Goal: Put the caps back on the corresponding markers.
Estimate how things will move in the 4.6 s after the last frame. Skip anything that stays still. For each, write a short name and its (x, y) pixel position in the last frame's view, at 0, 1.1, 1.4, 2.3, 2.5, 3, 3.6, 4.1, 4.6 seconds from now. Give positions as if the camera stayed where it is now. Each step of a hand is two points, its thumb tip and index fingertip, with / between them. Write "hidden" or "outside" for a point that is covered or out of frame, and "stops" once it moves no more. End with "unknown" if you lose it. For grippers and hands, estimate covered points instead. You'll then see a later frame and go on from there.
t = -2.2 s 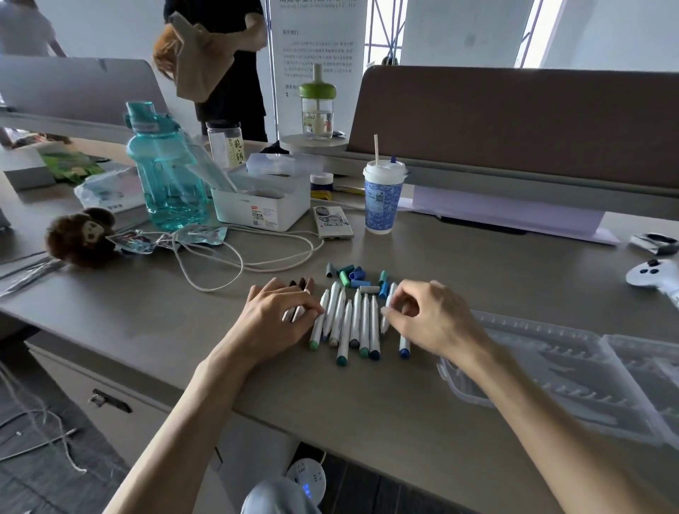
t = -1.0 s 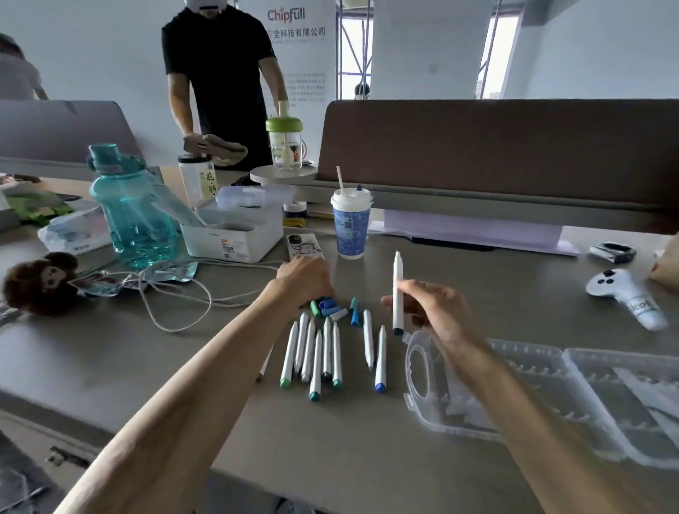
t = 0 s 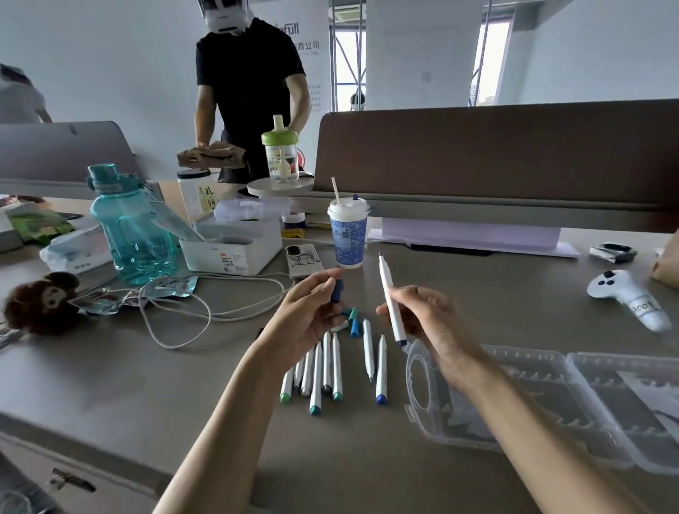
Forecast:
white marker with navy end: (392, 301) (397, 295) (397, 296) (393, 304) (388, 296) (381, 301) (250, 354) (271, 367) (266, 375)
navy marker cap: (337, 289) (354, 351) (362, 337) (344, 294) (340, 289) (334, 290) (263, 305) (280, 320) (284, 332)
left hand: (335, 283)/(347, 274) (350, 332)/(360, 327) (353, 336)/(360, 331) (341, 298)/(351, 286) (336, 296)/(346, 283) (331, 294)/(343, 288) (256, 303)/(267, 296) (275, 308)/(280, 306) (258, 326)/(267, 324)
right hand: (388, 287)/(378, 303) (393, 285)/(387, 292) (392, 289)/(388, 295) (384, 305)/(382, 302) (384, 299)/(388, 295) (373, 301)/(377, 302) (373, 302)/(367, 303) (370, 314)/(363, 310) (372, 343)/(381, 339)

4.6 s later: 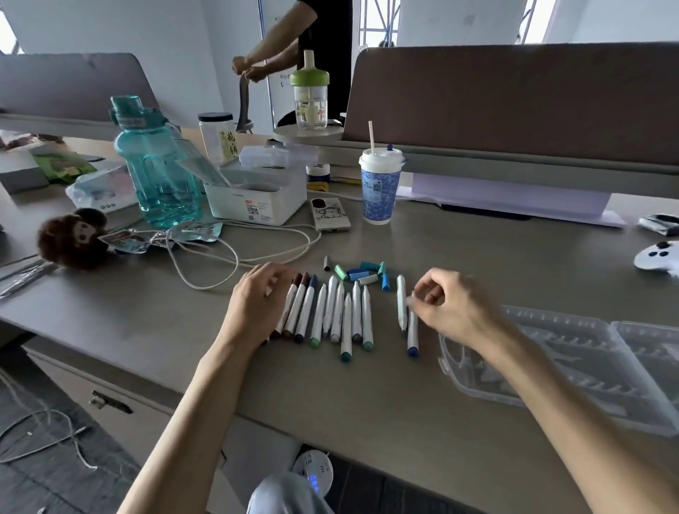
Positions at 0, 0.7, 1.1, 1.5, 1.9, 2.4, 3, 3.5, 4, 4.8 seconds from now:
white marker with royal blue end: (413, 329) (411, 322) (412, 296) (422, 259) (434, 250) (438, 246) (406, 263) (435, 249) (429, 248) (343, 271)
royal blue marker cap: (359, 276) (359, 276) (359, 276) (359, 276) (365, 258) (374, 231) (368, 234) (382, 248) (374, 239) (312, 242)
left hand: (289, 272)/(297, 271) (289, 279)/(295, 269) (289, 281)/(296, 272) (313, 261)/(319, 257) (358, 260)/(360, 259) (375, 241)/(383, 236) (369, 234)/(374, 224) (373, 246)/(380, 243) (360, 240)/(373, 236) (307, 239)/(315, 235)
right hand: (406, 297)/(415, 294) (397, 307)/(411, 291) (403, 286)/(419, 266) (423, 251)/(423, 242) (437, 243)/(434, 239) (427, 243)/(434, 242) (403, 272)/(400, 267) (424, 251)/(427, 249) (424, 250)/(421, 246) (380, 274)/(375, 262)

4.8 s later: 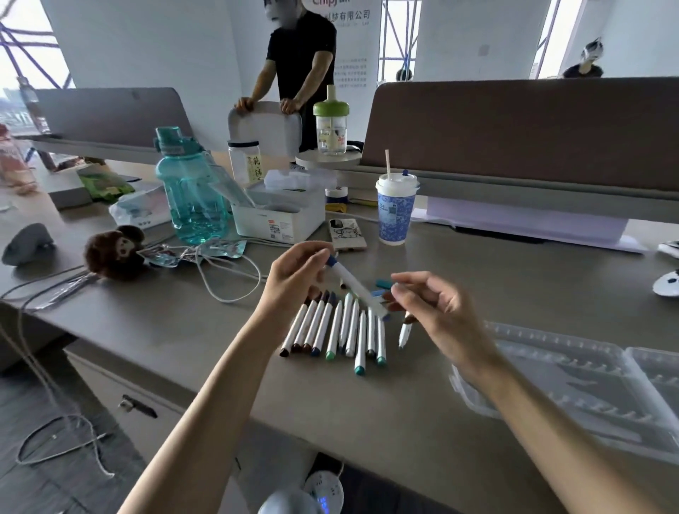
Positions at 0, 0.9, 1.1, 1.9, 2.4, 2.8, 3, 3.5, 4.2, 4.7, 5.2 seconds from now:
white marker with royal blue end: (359, 288) (327, 328) (331, 338) stops
royal blue marker cap: (330, 261) (335, 298) stops
white marker with light blue end: (352, 327) (352, 327) (352, 327) (345, 330) (393, 273) (447, 285) (458, 285) (479, 276) (465, 279) (456, 278) (464, 280)
sky blue marker cap: (401, 301) (401, 301) (401, 301) (401, 301) (401, 301) (401, 301) (401, 301) (401, 301) (406, 271) (410, 272) (403, 261)
left hand: (326, 257)/(333, 254) (332, 283)/(331, 272) (330, 299)/(336, 296) (313, 306)/(330, 306) (324, 312)/(337, 319) (337, 316)/(349, 316) (353, 315)/(359, 318) (399, 297)/(409, 288) (410, 285)/(410, 265) (404, 280)/(411, 273) (393, 263)/(406, 258)
right hand: (394, 292)/(388, 281) (411, 288)/(403, 281) (413, 291)/(405, 284) (362, 296)/(346, 304) (395, 285)/(395, 277) (437, 287)/(440, 292) (451, 284)/(450, 289) (471, 274)/(470, 279) (456, 282)/(454, 285) (455, 280)/(446, 283) (460, 279)/(459, 281)

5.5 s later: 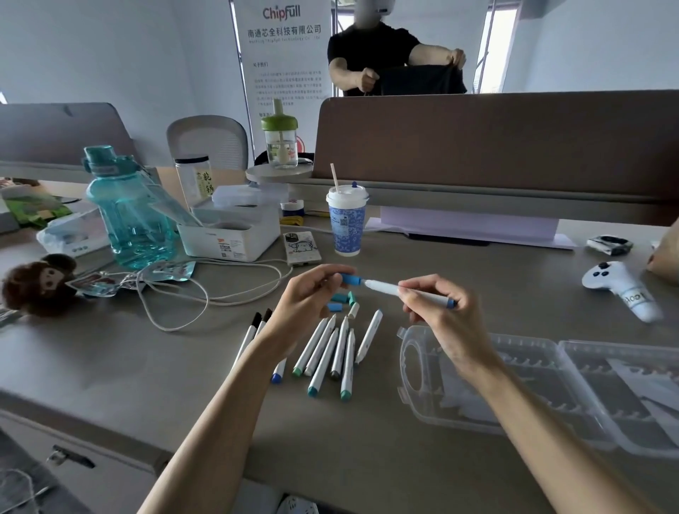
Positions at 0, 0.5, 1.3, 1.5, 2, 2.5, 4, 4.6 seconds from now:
white marker with light blue end: (408, 293) (406, 290) (341, 315) (282, 332) (284, 360) (273, 378) stops
sky blue marker cap: (351, 280) (357, 282) (311, 280) (275, 287) (288, 305) (300, 322) (300, 322) hidden
white marker with light blue end: (369, 336) (369, 336) (369, 336) (369, 336) (369, 336) (368, 340) (375, 329) (391, 299)
left hand: (338, 278)/(355, 273) (343, 280)/(356, 274) (306, 280)/(313, 274) (271, 278)/(283, 276) (297, 301)/(300, 298) (301, 339)/(309, 340) (291, 352)/(307, 355) (320, 297)/(330, 298)
right hand: (401, 292)/(398, 291) (400, 291)/(397, 285) (353, 312)/(349, 295) (365, 308)/(355, 293) (365, 312)/(360, 300) (365, 338)/(363, 331) (380, 334)/(367, 331) (393, 291)/(388, 286)

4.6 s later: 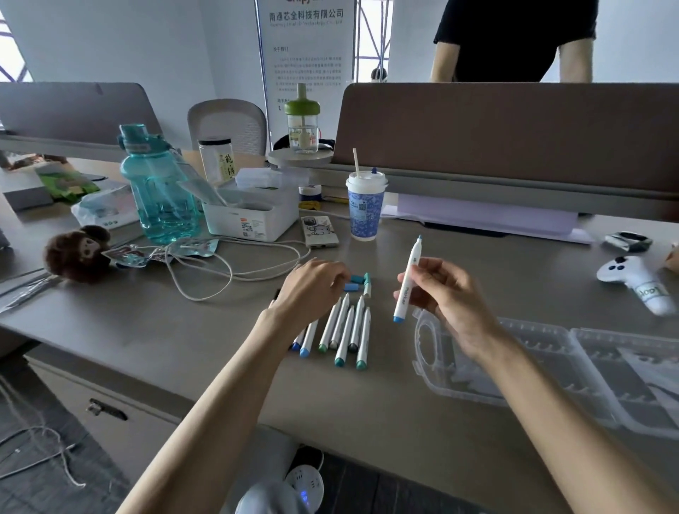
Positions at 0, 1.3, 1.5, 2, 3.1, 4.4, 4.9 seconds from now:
white marker with light blue end: (407, 280) (392, 301) (384, 304) (369, 312) (373, 336) (302, 317) (320, 327)
light blue marker cap: (352, 287) (333, 277) (323, 277) (328, 276) (349, 296) (305, 280) (328, 298)
left hand: (339, 275)/(348, 277) (330, 273)/(334, 280) (318, 269)/(325, 273) (322, 270)/(327, 280) (343, 288)/(356, 297) (309, 284)/(308, 264) (311, 292)/(313, 289)
right hand: (411, 269)/(406, 266) (388, 287)/(378, 286) (382, 294)/(374, 291) (366, 310)/(362, 304) (361, 311)/(361, 318) (372, 296)/(362, 304) (375, 297)/(364, 303)

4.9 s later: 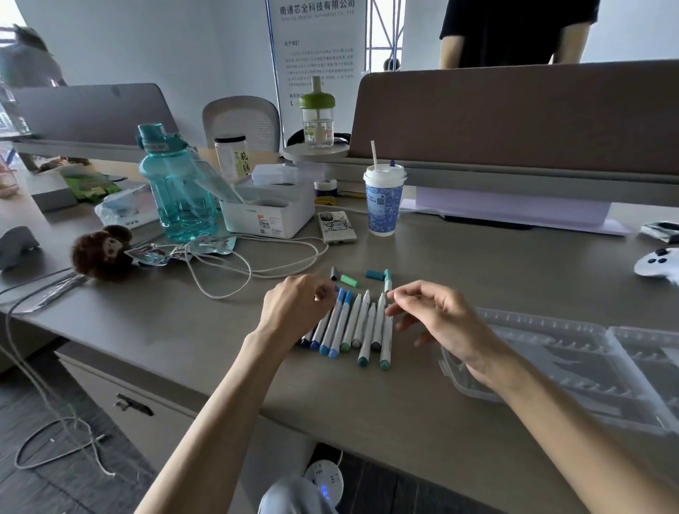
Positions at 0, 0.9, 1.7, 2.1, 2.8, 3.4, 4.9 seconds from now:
white marker with dark gray end: (379, 322) (379, 322) (378, 317) (392, 295) (403, 320) (388, 329) (388, 329)
white marker with teal end: (367, 335) (367, 335) (367, 335) (367, 335) (367, 335) (375, 331) (423, 276)
white marker with sea green end: (386, 339) (386, 339) (406, 350) stops
left hand: (331, 289)/(333, 287) (345, 313)/(338, 311) (292, 289)/(308, 283) (286, 288)/(300, 279) (295, 280)/(307, 273) (298, 283)/(308, 278) (364, 277)/(370, 269)
right hand: (399, 295)/(387, 301) (382, 330)/(374, 318) (380, 309)/(404, 314) (400, 284)/(415, 313) (394, 310)/(413, 323) (364, 310)/(389, 307) (431, 282)/(431, 285)

